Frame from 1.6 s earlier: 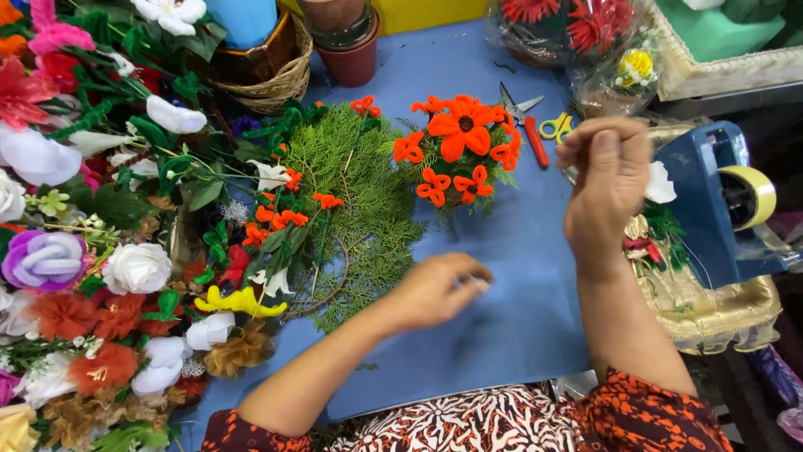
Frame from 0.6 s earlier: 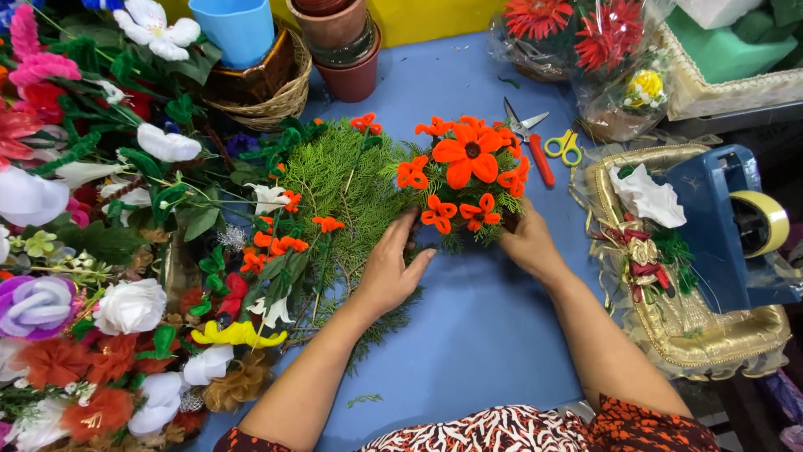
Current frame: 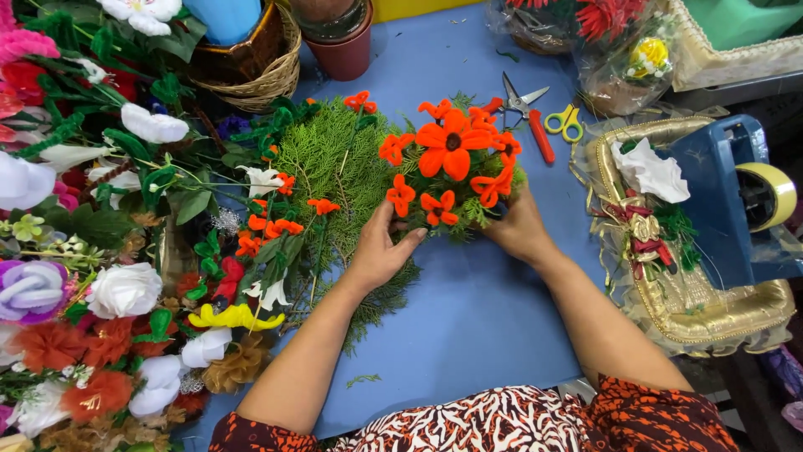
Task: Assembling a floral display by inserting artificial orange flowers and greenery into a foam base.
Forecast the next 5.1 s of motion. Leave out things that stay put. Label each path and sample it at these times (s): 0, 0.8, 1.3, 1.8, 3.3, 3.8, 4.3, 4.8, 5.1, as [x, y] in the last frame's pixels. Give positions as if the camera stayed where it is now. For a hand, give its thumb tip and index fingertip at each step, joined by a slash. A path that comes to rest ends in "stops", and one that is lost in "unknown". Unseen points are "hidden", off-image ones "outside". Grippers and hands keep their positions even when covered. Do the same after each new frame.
red-handled pruning shears: [524, 113] [524, 113] [529, 126] [532, 149] [526, 143] [526, 143] [526, 143] [519, 141] [541, 149]
small yellow scissors: [565, 122] [565, 122] [565, 122] [565, 122] [553, 97] [637, 160] [664, 219] stops
left hand: [424, 233]/[405, 195] [418, 225]/[394, 182] stops
right hand: [463, 213]/[474, 172] [517, 183]/[523, 154] [559, 167]/[557, 157] [567, 177]/[566, 161] [581, 105]/[576, 89] [670, 171]/[656, 146] [689, 223]/[677, 205] [525, 173]/[526, 151] [531, 177]/[546, 161]

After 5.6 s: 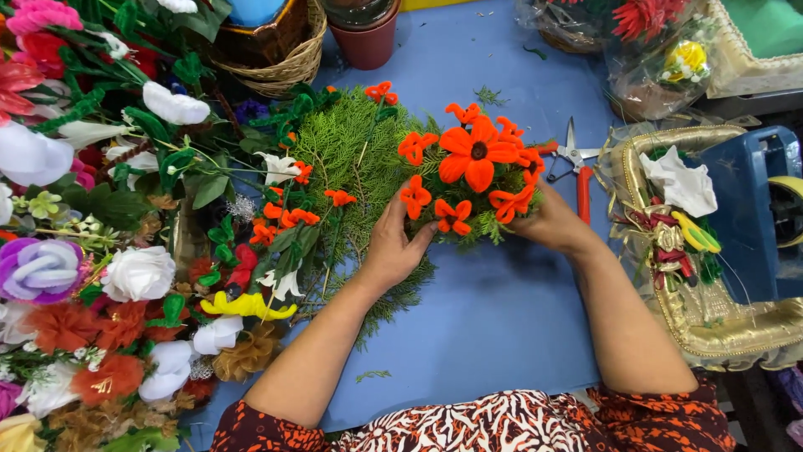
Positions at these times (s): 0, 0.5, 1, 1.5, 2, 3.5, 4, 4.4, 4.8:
orange flower arrangement in small basket: [472, 173] [473, 181] [515, 105] [490, 36] [486, 23] [478, 19] [483, 32] [476, 31] [476, 34]
left hand: [432, 226]/[410, 179] [432, 232]/[414, 193] [435, 224]/[429, 187] [436, 233]/[439, 203] [436, 231]/[439, 204] [436, 234]/[441, 208] stops
right hand: [497, 227]/[493, 186] [487, 229]/[485, 196] [492, 162]/[508, 141] [464, 84]/[517, 47] [462, 69]/[514, 36] [453, 68]/[493, 32] [464, 89]/[478, 63] [462, 89]/[477, 55] [465, 85]/[483, 49]

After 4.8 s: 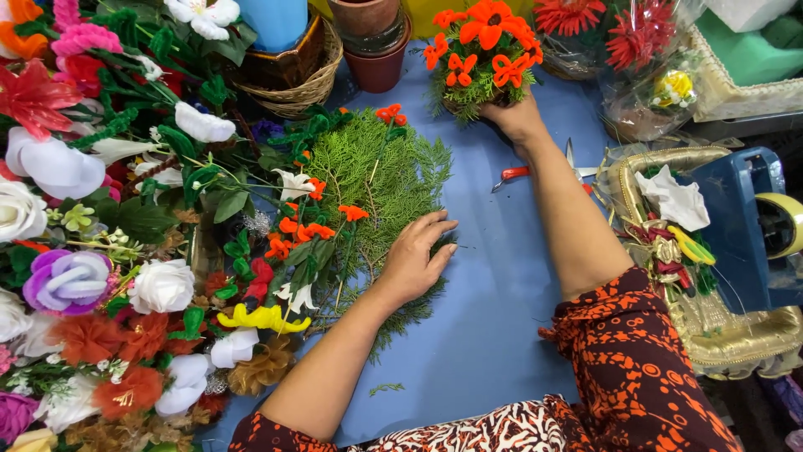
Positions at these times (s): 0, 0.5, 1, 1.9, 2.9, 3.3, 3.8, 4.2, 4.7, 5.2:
orange flower arrangement in small basket: [484, 60] [484, 70] [483, 75] [484, 77] [505, 81] [495, 79] [460, 138] [441, 172] [417, 184] [406, 188]
left hand: [451, 249]/[455, 225] [451, 249]/[455, 225] [453, 249]/[456, 226] [453, 250]/[457, 228] [452, 248]/[457, 225] [454, 247]/[458, 223] [416, 204]/[396, 172] [402, 210]/[402, 181] [381, 206]/[395, 187] [368, 202]/[392, 183]
right hand: [473, 107]/[490, 74] [477, 109]/[497, 73] [477, 109]/[503, 71] [481, 110]/[491, 82] [488, 126]/[492, 96] [486, 130]/[487, 96] [475, 187]/[482, 125] [463, 224]/[466, 190] [443, 229]/[456, 191] [445, 231]/[463, 188]

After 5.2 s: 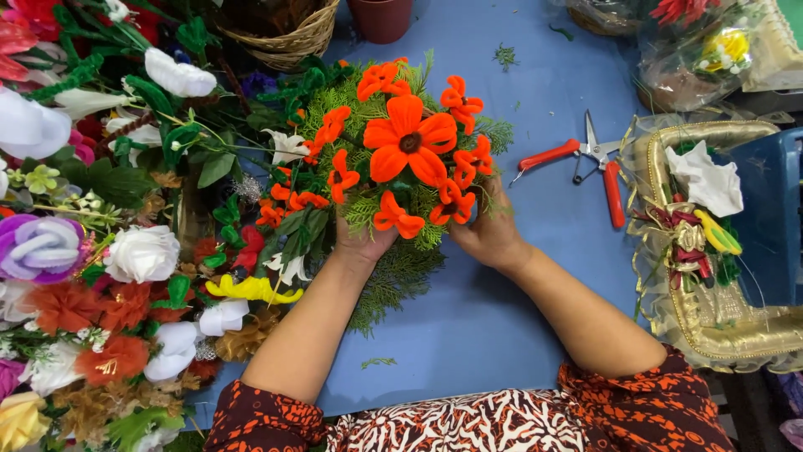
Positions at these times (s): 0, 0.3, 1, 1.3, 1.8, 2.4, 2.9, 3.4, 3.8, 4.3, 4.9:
orange flower arrangement in small basket: [404, 157] [397, 148] [384, 148] [396, 150] [405, 165] [415, 176] [424, 187] [428, 197] [420, 184] [417, 177] [409, 169]
left hand: [362, 170]/[389, 150] [367, 180]/[387, 159] [371, 163]/[388, 154] [377, 168]/[392, 160] [349, 189]/[362, 182] [347, 204]/[360, 197] [347, 208]/[361, 200] [352, 209]/[367, 199] [354, 210]/[370, 201] [352, 214]/[368, 203] [354, 217]/[371, 204]
right hand: [444, 207]/[467, 159] [436, 213]/[464, 158] [463, 186]/[465, 168] [528, 145]/[531, 126] [497, 103]/[492, 71] [485, 125]/[484, 117] [467, 135]/[463, 132] [483, 123]/[479, 118] [514, 109]/[509, 99] [494, 143]/[489, 119] [488, 148]/[482, 121]

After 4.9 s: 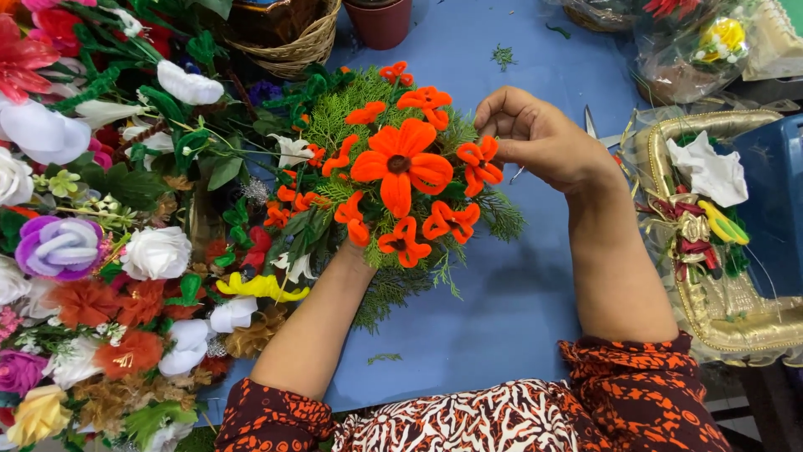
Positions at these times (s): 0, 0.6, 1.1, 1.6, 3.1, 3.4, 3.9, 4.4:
orange flower arrangement in small basket: [410, 173] [428, 187] [418, 169] [388, 149] [378, 141] [376, 143] [379, 132] [381, 133]
left hand: [357, 221]/[373, 208] [387, 184]/[406, 169] [384, 183]/[405, 164] [370, 173]/[407, 158] [349, 169]/[389, 156] [345, 170]/[386, 155] [341, 172]/[385, 147] [339, 172]/[384, 148]
right hand: [482, 149]/[476, 123] [491, 135]/[479, 112] [499, 105]/[492, 90] [512, 140]/[507, 125] [440, 190]/[453, 192] [457, 170]/[458, 174] [457, 196]/[471, 175] [431, 251]/[407, 213]

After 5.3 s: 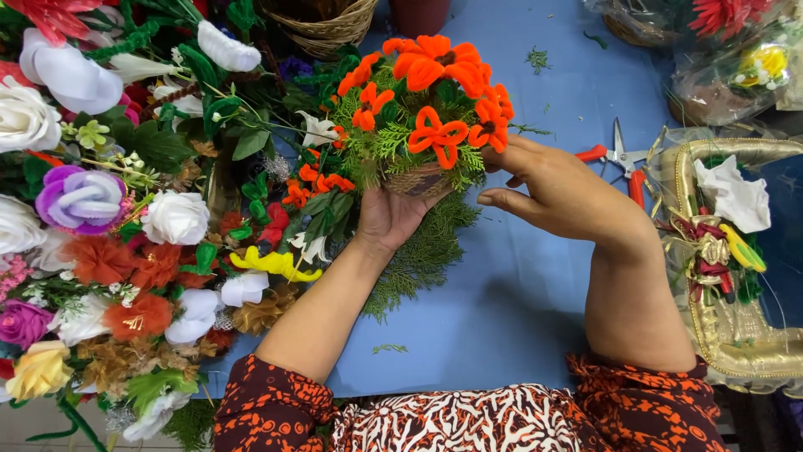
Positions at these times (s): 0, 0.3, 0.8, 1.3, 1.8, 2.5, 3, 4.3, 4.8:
orange flower arrangement in small basket: [424, 116] [425, 116] [433, 115] [428, 116] [412, 112] [423, 113] [434, 120] [423, 128] [410, 138]
left hand: [364, 161]/[413, 136] [374, 152]/[426, 131] [383, 168]/[420, 142] [373, 156]/[416, 139] [366, 159]/[419, 136] [371, 158]/[419, 141] [378, 165]/[410, 155] [374, 164]/[415, 166] [375, 159]/[420, 142]
right hand: [483, 193]/[473, 168] [501, 213]/[515, 198] [441, 215]/[438, 188] [429, 238]/[434, 218] [448, 241]/[444, 187] [435, 261]/[421, 208] [424, 258]/[412, 210] [432, 335]/[395, 287] [606, 122]/[595, 100]

